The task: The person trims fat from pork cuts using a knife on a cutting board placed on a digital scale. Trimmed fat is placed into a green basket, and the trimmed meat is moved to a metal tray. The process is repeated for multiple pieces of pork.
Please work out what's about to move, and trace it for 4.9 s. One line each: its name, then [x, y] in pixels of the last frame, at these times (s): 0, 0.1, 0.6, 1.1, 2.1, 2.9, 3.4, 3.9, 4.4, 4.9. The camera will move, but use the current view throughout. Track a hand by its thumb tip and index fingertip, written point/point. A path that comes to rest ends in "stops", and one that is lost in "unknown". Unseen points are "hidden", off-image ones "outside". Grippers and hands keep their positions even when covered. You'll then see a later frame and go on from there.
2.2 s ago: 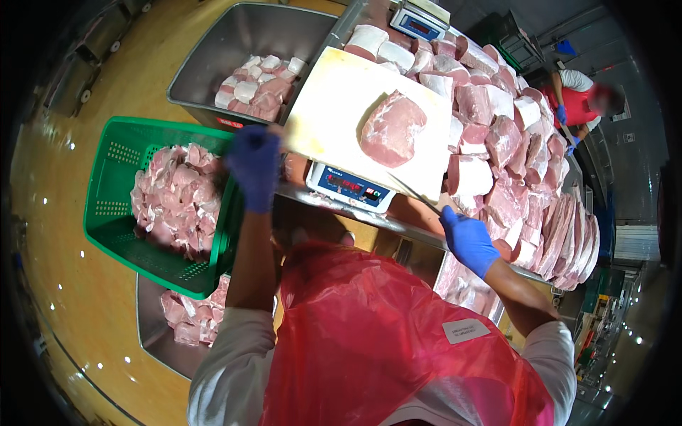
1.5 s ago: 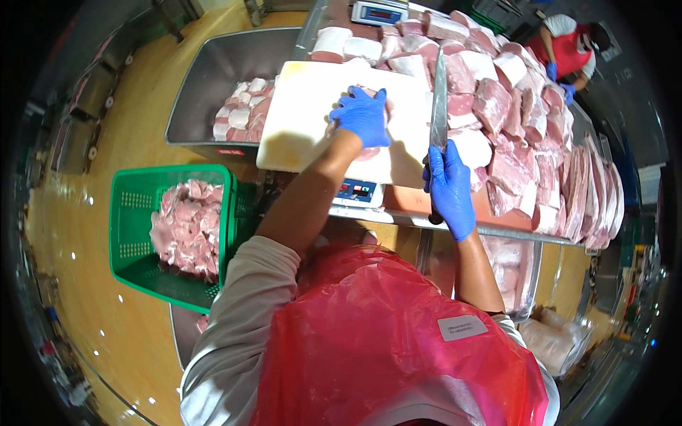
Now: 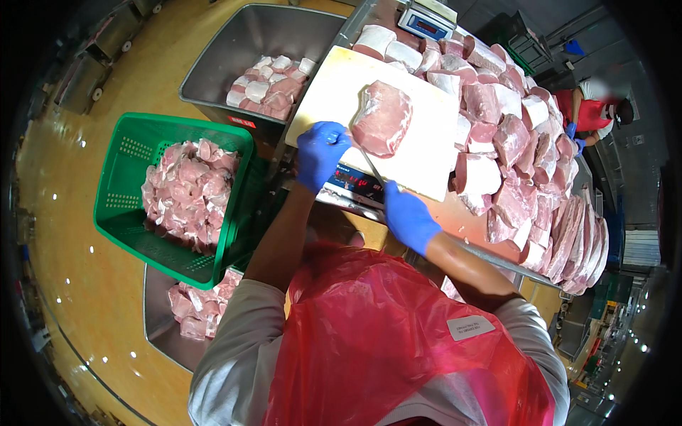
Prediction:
large knife with black handle: [378, 177] [400, 200] [359, 141] [468, 185] [477, 162] [484, 296] [496, 243] [489, 198] [468, 186] [349, 130]
rounded pork loin cut: [382, 119] [382, 119] [382, 119] [382, 119] [368, 109] hidden hidden hidden hidden hidden
thick marbled pork loin cut: [477, 175] [477, 175] [477, 175] [477, 175] [477, 175] [482, 173] [473, 181] [393, 83] [369, 118] [369, 118]
thin pork trimming: [351, 137] [339, 136] [348, 137] [190, 153] hidden hidden hidden hidden hidden hidden
left hand: [345, 137]/[343, 133] [325, 138]/[325, 137] [346, 138]/[340, 136] [187, 144]/[175, 128] [361, 109]/[373, 98] [466, 186]/[482, 152] [460, 169]/[459, 170] [380, 90]/[382, 73] [325, 143]/[324, 129] [338, 151]/[337, 145]
right hand: [392, 205]/[392, 192] [418, 228]/[418, 218] [373, 173]/[374, 161] [462, 204]/[464, 204] [470, 172]/[457, 154] [479, 296]/[475, 289] [490, 248]/[484, 240] [483, 202]/[474, 196] [458, 197]/[452, 201] [360, 160]/[363, 150]

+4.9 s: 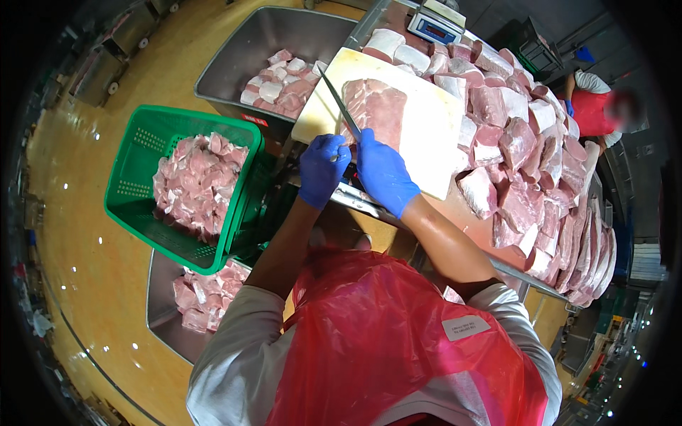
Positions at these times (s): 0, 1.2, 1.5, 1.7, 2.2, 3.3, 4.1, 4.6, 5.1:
large knife with black handle: [353, 127] [408, 184] [455, 197] [448, 164] [436, 181] [399, 156] [378, 122] [416, 198] [372, 118]
thick marbled pork loin cut: [374, 115] [374, 115] [374, 115] [369, 115] [400, 122] stops
small pork trimming: [346, 138] [325, 152] [208, 155] hidden hidden hidden hidden hidden hidden
thin pork trimming: hidden hidden hidden hidden [368, 138] [376, 155] hidden hidden hidden
left hand: [342, 147]/[342, 141] [330, 150]/[321, 153] [252, 149]/[245, 148] [380, 122]/[353, 92] [387, 145]/[371, 134] [372, 162]/[371, 158] [355, 129]/[350, 118] [354, 130]/[349, 115] [360, 128]/[354, 124]
right hand: [363, 156]/[366, 147] [428, 204]/[427, 192] [453, 211]/[458, 209] [444, 187]/[446, 188] [435, 197]/[438, 202] [418, 170]/[418, 164] [379, 139]/[384, 142] [425, 216]/[430, 212] [378, 142]/[383, 137]

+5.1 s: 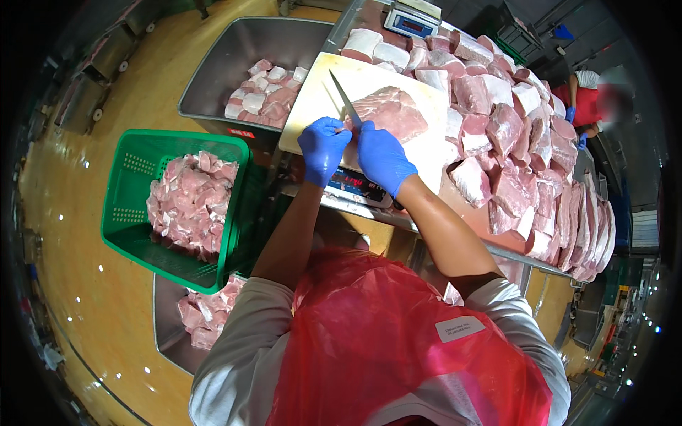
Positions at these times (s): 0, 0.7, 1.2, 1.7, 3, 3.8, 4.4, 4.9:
large knife with black handle: [356, 120] [379, 159] [418, 114] [403, 154] [413, 105] [355, 122] [399, 160] [426, 181]
thick marbled pork loin cut: [390, 116] [390, 116] [384, 116] [374, 112] stops
small pork trimming: [344, 127] [195, 168] hidden hidden hidden hidden hidden hidden
pink pork trimming: hidden hidden hidden hidden hidden [351, 134] [351, 143] [293, 140]
left hand: [346, 132]/[340, 128] [209, 164]/[208, 163] [374, 135]/[362, 101] [355, 142]/[354, 132] [357, 130]/[341, 103] [357, 143]/[352, 142] [352, 154]/[347, 143] [283, 152]/[275, 150]
right hand: [365, 144]/[369, 138] [391, 178]/[396, 173] [415, 120]/[411, 126] [406, 168]/[409, 168] [411, 110]/[403, 116] [369, 143]/[371, 133] [419, 182]/[416, 173] [444, 199]/[442, 189]

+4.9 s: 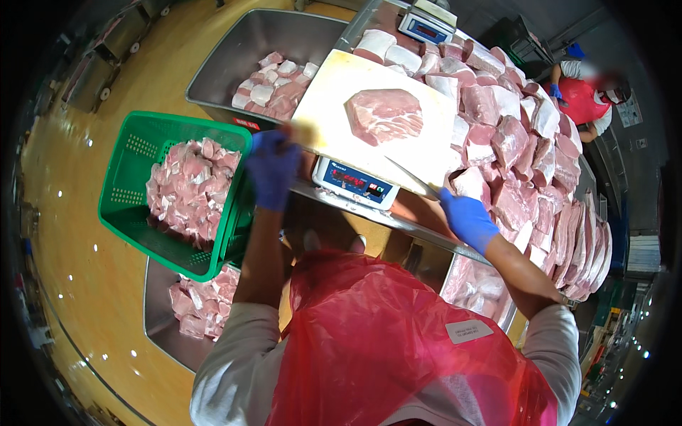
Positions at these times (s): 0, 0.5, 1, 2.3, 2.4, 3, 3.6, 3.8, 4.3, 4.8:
large knife with black handle: [427, 186] [434, 129] [380, 132] [393, 184] [398, 190] [357, 137] [446, 143] [429, 127] [376, 143] [416, 209]
long pork trimming: hidden hidden [354, 124] [335, 129] [329, 130] [302, 132] hidden hidden hidden hidden
small pork trimming: hidden hidden hidden hidden hidden hidden hidden hidden [357, 142] [341, 142]
left hand: [286, 144]/[278, 141] [351, 103]/[345, 87] [353, 133]/[350, 133] [330, 130]/[322, 130] [321, 132]/[314, 131] [267, 126]/[268, 129] [298, 115]/[301, 102] [362, 111]/[361, 98] [358, 148]/[358, 137] [346, 138]/[342, 135]
right hand: [444, 206]/[443, 196] [425, 149]/[429, 152] [381, 154]/[388, 152] [406, 213]/[410, 206] [412, 218]/[416, 211] [364, 170]/[371, 161] [438, 158]/[437, 160] [423, 131]/[422, 134] [382, 169]/[386, 161] [428, 232]/[429, 224]

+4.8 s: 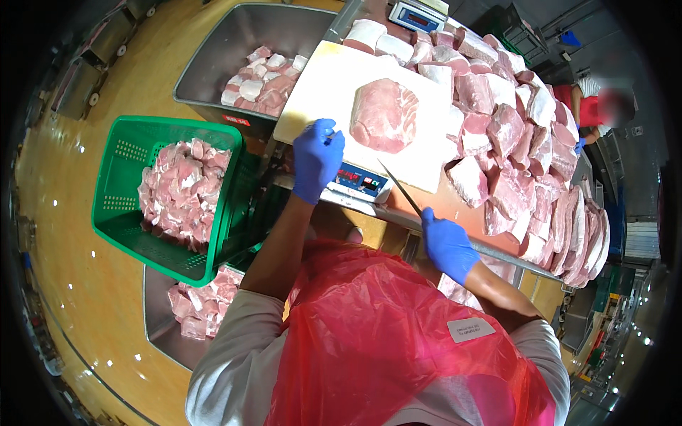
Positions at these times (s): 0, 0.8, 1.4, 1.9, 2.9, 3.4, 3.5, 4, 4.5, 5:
large knife with black handle: [412, 202] [403, 187] [453, 143] [417, 162] [463, 171] [408, 155] [407, 127] [391, 161] [384, 162] [449, 181]
thick marbled pork loin cut: [385, 115] [385, 115] [384, 115] [390, 108] [388, 118] [362, 110] [363, 109] [361, 110] [359, 93] [349, 96]
small pork trimming: [334, 136] [314, 126] hidden hidden hidden hidden hidden hidden hidden hidden
left hand: [339, 133]/[335, 130] [304, 126]/[297, 130] [393, 129]/[367, 90] [356, 133]/[358, 106] [412, 121]/[415, 108] [367, 132]/[380, 93] [369, 140]/[385, 97] [376, 138]/[391, 101] [368, 116]/[381, 84] [391, 128]/[387, 120]
right hand: [426, 225]/[427, 217] [418, 212]/[419, 202] [447, 162]/[448, 161] [422, 183]/[426, 177] [457, 190]/[463, 189] [408, 167]/[409, 169] [401, 141]/[400, 146] [390, 172]/[394, 170] [383, 195]/[388, 184] [441, 195]/[444, 199]

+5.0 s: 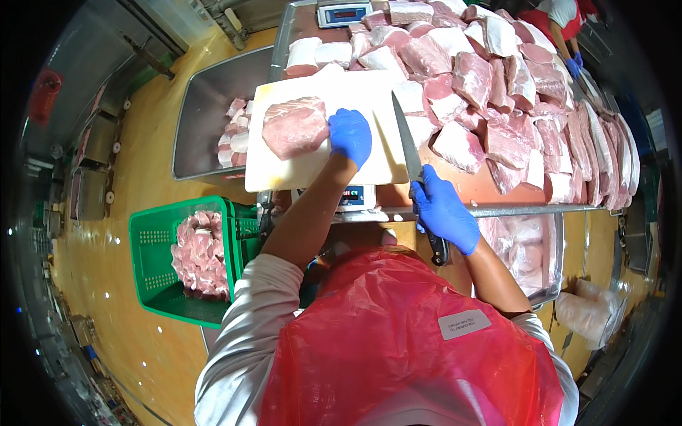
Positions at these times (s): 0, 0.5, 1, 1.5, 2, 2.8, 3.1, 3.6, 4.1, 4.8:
large knife with black handle: [413, 165] [434, 157] [390, 122] [419, 152] [349, 133] [312, 145] [387, 183] [313, 148] [383, 179] [390, 142]
thick marbled pork loin cut: [295, 127] [295, 127] [298, 125] [312, 139] [294, 147] [294, 147] [294, 147] [323, 129] [331, 132] [325, 131]
pink pork trimming: [343, 120] [204, 235] hidden hidden hidden hidden hidden hidden hidden hidden
left hand: [353, 134]/[346, 129] [211, 229]/[208, 223] [325, 109]/[291, 94] [290, 144]/[294, 134] [282, 148]/[277, 129] [303, 158]/[303, 160] [294, 171]/[290, 167] [326, 113]/[338, 98] [323, 120]/[329, 105] [242, 189]/[241, 190]
right hand: [410, 184]/[417, 186] [434, 174]/[434, 175] [392, 142]/[397, 145] [421, 171]/[424, 174] [353, 152]/[359, 146] [334, 168]/[335, 156] [398, 201]/[402, 193] [328, 165]/[323, 149] [409, 197]/[406, 187] [393, 163]/[397, 157]

